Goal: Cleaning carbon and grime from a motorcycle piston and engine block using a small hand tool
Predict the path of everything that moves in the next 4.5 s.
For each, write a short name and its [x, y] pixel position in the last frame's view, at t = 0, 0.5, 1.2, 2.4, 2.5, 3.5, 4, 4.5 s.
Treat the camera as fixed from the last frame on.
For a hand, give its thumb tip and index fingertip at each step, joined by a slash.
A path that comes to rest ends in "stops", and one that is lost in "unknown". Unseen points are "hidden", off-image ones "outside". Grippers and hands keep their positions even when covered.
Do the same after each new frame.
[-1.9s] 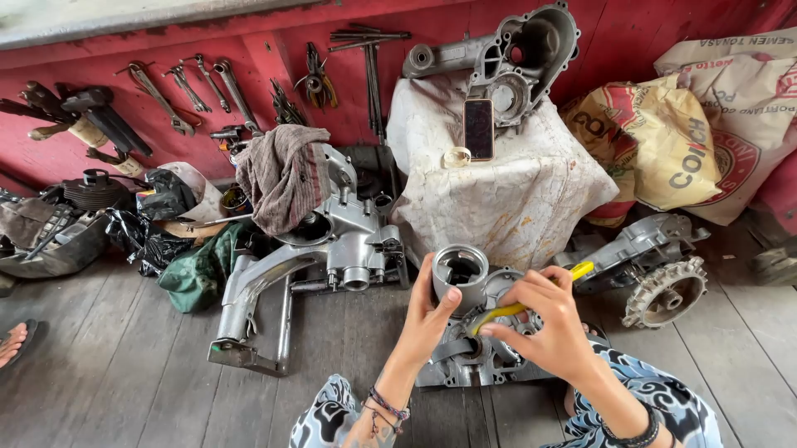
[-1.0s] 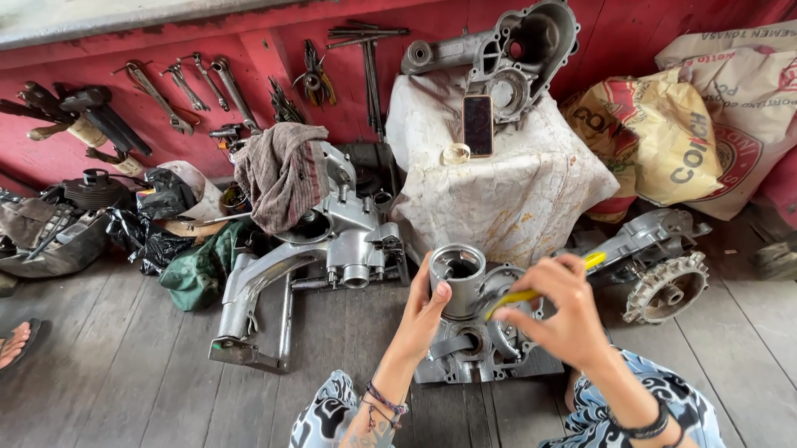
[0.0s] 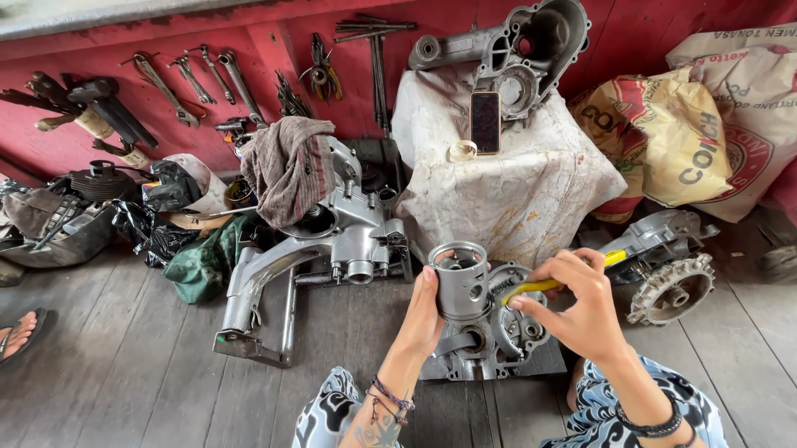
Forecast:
yellow-handled wire brush: [555, 280] [535, 298] [553, 282] [534, 295] [551, 280] [544, 290] stops
left hand: [426, 261]/[467, 252] [418, 267]/[448, 255] [464, 275]/[458, 251] [470, 276]/[459, 254] [460, 266]/[454, 244] [464, 272]/[462, 260] [455, 259]/[450, 247] [452, 269]/[463, 249]
right hand: [508, 302]/[530, 286] [479, 327]/[501, 310] [498, 306]/[521, 288] [478, 322]/[500, 307] [498, 301]/[520, 288] [486, 316]/[508, 302] [478, 321]/[501, 307] [486, 325]/[507, 308]

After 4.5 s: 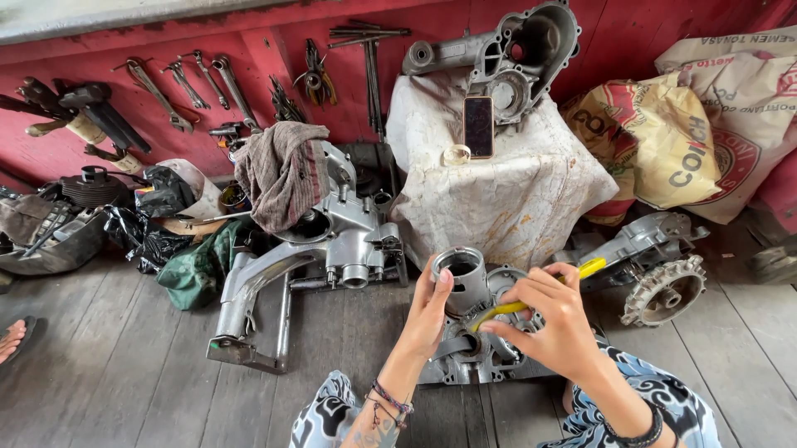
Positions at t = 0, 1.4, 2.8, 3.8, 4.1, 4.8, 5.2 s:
silver metal piston: [462, 279] [463, 277] [467, 281] [464, 281] [466, 283] [473, 290] [474, 290]
yellow-handled wire brush: [537, 297] [555, 283] [560, 282] [551, 284] [556, 284] [554, 289] [564, 283]
left hand: [447, 273]/[458, 253] [467, 281]/[466, 250] [472, 286]/[461, 250] [449, 268]/[467, 251] [453, 274]/[472, 257] [459, 275]/[474, 255] [471, 285]/[473, 256]
right hand: [482, 329]/[501, 312] [497, 303]/[522, 290] [501, 305]/[522, 293] [494, 308]/[513, 296] [498, 303]/[519, 291] [494, 312]/[514, 297] [506, 304]/[524, 294]

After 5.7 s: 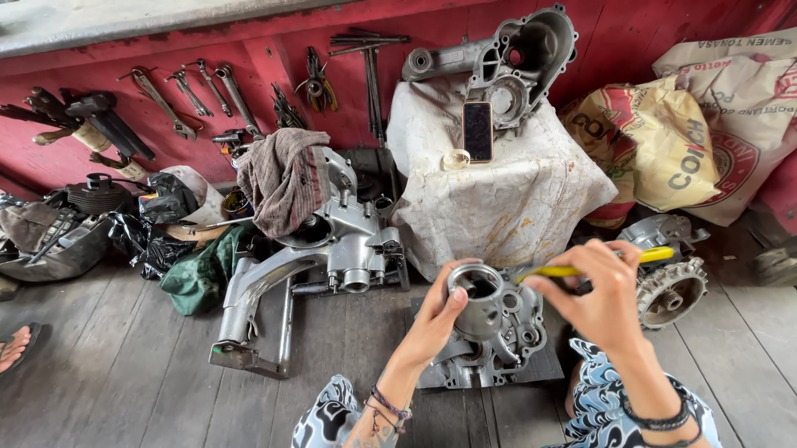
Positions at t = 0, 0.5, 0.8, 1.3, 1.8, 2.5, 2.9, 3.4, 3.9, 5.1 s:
silver metal piston: [477, 297] [479, 305] [477, 284] [506, 289] [513, 333] [464, 289] [465, 296] [463, 293] [468, 290] [473, 289]
yellow-handled wire brush: [585, 268] [574, 279] [530, 297] [558, 289] [564, 296] [545, 290] [555, 287] [552, 287] [549, 290] [548, 296]
left hand: [465, 288]/[481, 267] [442, 278]/[475, 252] [436, 278]/[460, 248] [484, 296]/[477, 256] [498, 364]/[514, 310] [442, 294]/[480, 266] [449, 288]/[443, 267] [431, 290]/[458, 269] [452, 289]/[461, 269] [471, 295]/[463, 265]
right hand: [523, 282]/[546, 275] [551, 281]/[542, 271] [471, 327]/[494, 258] [514, 307]/[515, 263] [516, 337]/[508, 260] [520, 304]/[526, 291] [506, 312]/[532, 295] [500, 314]/[527, 298] [499, 316]/[523, 300] [497, 323]/[524, 309]

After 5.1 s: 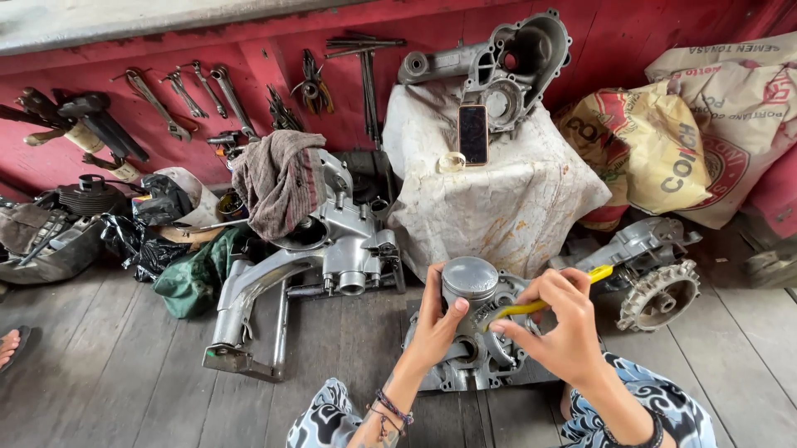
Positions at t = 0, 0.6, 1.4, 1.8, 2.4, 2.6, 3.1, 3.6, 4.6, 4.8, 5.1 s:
silver metal piston: [471, 292] [475, 295] [471, 295] [471, 295] [473, 296] [472, 301] [467, 301] [471, 316] stops
yellow-handled wire brush: [545, 300] [557, 294] [561, 294] [559, 293] [561, 293] [565, 286] [548, 305] [564, 293] [534, 315] [558, 303] [552, 308]
left hand: [469, 298]/[461, 268] [474, 303]/[465, 269] [469, 303]/[462, 269] [475, 304]/[458, 268] [448, 288]/[463, 270] [440, 288]/[469, 278] [428, 284]/[456, 265] [451, 282]/[471, 296] [458, 287]/[462, 303] stops
right hand: [495, 327]/[521, 312] [511, 316]/[536, 305] [510, 313]/[533, 306] [508, 311]/[529, 305] [508, 310]/[532, 303] [521, 305]/[543, 297] [497, 333]/[521, 317] [502, 334]/[531, 313] [478, 360]/[508, 335] [491, 339]/[518, 318] [488, 342]/[516, 321]

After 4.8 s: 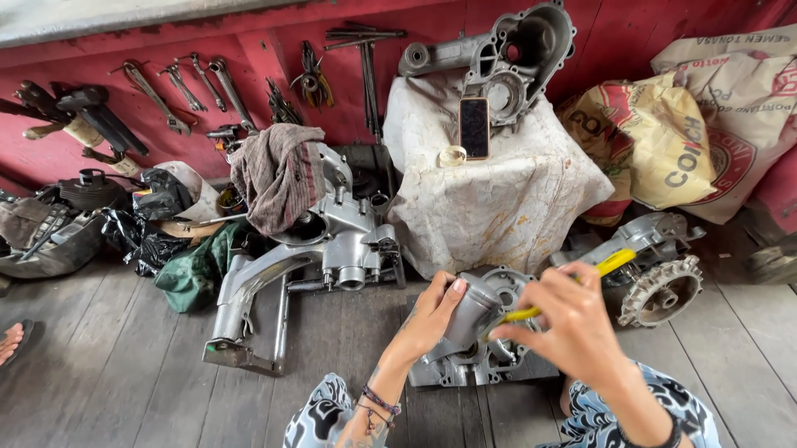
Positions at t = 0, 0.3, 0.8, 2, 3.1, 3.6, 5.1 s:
silver metal piston: [471, 311] [469, 310] [470, 307] [461, 294] [463, 288] [468, 301] [462, 291]
yellow-handled wire brush: [558, 297] [552, 303] [568, 288] [544, 294] [539, 299] [540, 299] [535, 304]
left hand: [460, 282]/[460, 297] [459, 284]/[457, 293] [457, 280]/[461, 295] [459, 290]/[455, 265] [443, 276]/[438, 263] [462, 289]/[471, 264] [459, 285]/[461, 255]
right hand: [491, 334]/[518, 313] [487, 337]/[516, 316] [500, 317]/[530, 297] [497, 315]/[516, 300] [489, 324]/[514, 317] [495, 323]/[520, 308] [480, 337]/[510, 316]

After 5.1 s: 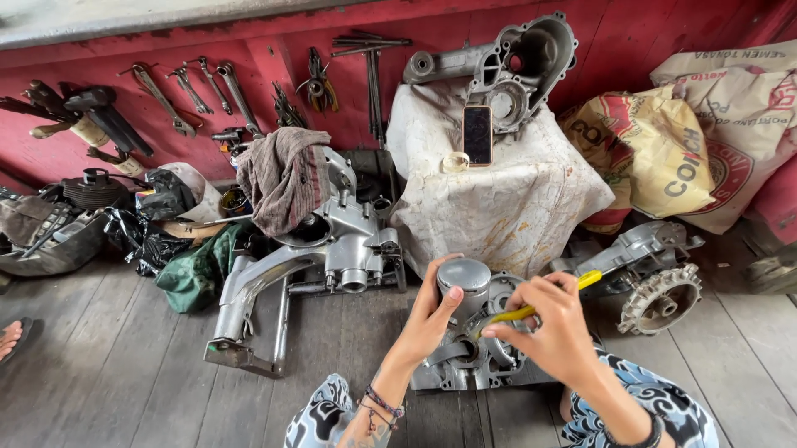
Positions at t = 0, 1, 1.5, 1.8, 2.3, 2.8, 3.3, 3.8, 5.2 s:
silver metal piston: [463, 292] [449, 288] [439, 289] [446, 294] [444, 295] [443, 296] [438, 295] [435, 289] [456, 285]
yellow-handled wire brush: [536, 306] [566, 267] [529, 307] [527, 307] [525, 308] [526, 309] [548, 271] [553, 285] [536, 360]
left hand: [461, 286]/[463, 257] [418, 272]/[449, 243] [436, 277]/[438, 244] [454, 287]/[448, 248] [451, 288]/[447, 255] [444, 286]/[446, 260] [407, 263]/[448, 252] [401, 256]/[456, 251] [439, 274]/[452, 256]
right hand: [481, 338]/[511, 317] [574, 268]/[552, 268] [489, 322]/[510, 320] [476, 325]/[505, 318] [467, 331]/[501, 322] [463, 331]/[501, 324] [557, 262]/[537, 268] [559, 273]/[552, 271] [485, 348]/[492, 335]

